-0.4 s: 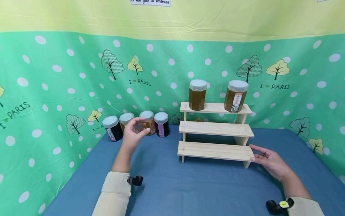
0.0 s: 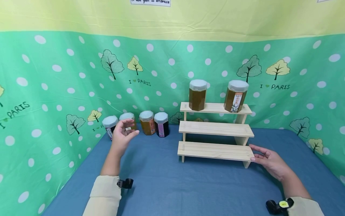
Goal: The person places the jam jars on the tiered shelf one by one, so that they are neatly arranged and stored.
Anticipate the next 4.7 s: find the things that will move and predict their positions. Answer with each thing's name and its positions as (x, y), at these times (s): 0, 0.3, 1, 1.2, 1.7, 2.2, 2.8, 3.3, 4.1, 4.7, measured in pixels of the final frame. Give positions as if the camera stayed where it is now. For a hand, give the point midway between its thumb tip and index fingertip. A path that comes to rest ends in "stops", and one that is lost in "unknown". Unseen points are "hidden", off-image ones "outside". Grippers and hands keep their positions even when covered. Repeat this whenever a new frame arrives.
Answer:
dark purple jam jar with pink label: (111, 127) (111, 127) (111, 127) (111, 127) (111, 127) (111, 127) (113, 128) (113, 129) (113, 134) (116, 137)
left hand: (132, 126) (121, 127) (107, 127) (106, 127) (103, 127) (104, 123) (105, 123) (105, 123) (105, 128) (109, 131)

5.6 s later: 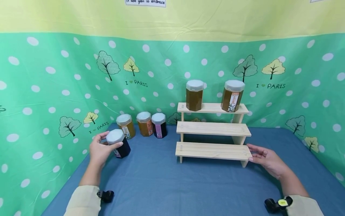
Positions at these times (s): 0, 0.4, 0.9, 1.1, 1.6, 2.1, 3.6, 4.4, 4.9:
dark purple jam jar with pink label: (119, 143) (121, 144) (126, 143) (128, 143) (134, 142) (140, 141) (162, 141) (180, 140) (188, 140)
left hand: (112, 137) (114, 137) (119, 137) (121, 137) (128, 136) (134, 136) (158, 133) (177, 133) (187, 132)

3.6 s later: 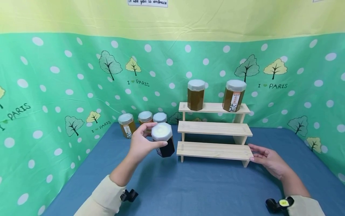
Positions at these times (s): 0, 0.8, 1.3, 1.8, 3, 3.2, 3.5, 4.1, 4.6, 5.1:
dark purple jam jar with pink label: (163, 140) (181, 140) (189, 139) (201, 136) (225, 125) (227, 124) (228, 122) (233, 119) stops
left hand: (159, 133) (179, 132) (188, 131) (200, 127) (225, 115) (228, 114) (228, 112) (232, 111) (234, 110) (231, 111)

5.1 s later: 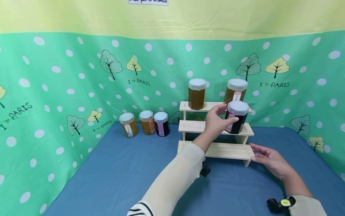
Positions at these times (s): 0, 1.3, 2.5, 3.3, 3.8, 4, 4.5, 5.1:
left hand: (232, 110) (200, 119) (172, 121) (151, 119) (139, 121) (133, 122) (126, 122) (122, 120)

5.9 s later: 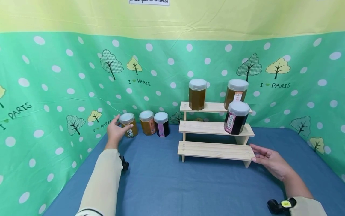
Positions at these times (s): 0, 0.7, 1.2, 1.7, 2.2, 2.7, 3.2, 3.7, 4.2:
amber jam jar with white floral label: (129, 125) (129, 125) (129, 128) (130, 131) (131, 133) (134, 135) (137, 137) (141, 139) (145, 139)
left hand: (122, 119) (122, 119) (122, 122) (123, 124) (124, 126) (128, 129) (130, 131) (135, 132) (140, 132)

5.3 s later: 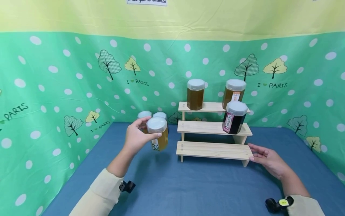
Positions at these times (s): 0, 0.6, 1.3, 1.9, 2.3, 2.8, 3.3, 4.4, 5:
amber jam jar with white floral label: (158, 134) (169, 130) (181, 123) (187, 118) (189, 117) (194, 116) stops
left hand: (153, 125) (166, 122) (178, 113) (184, 109) (187, 107) (192, 107) (194, 106) (177, 114) (164, 119)

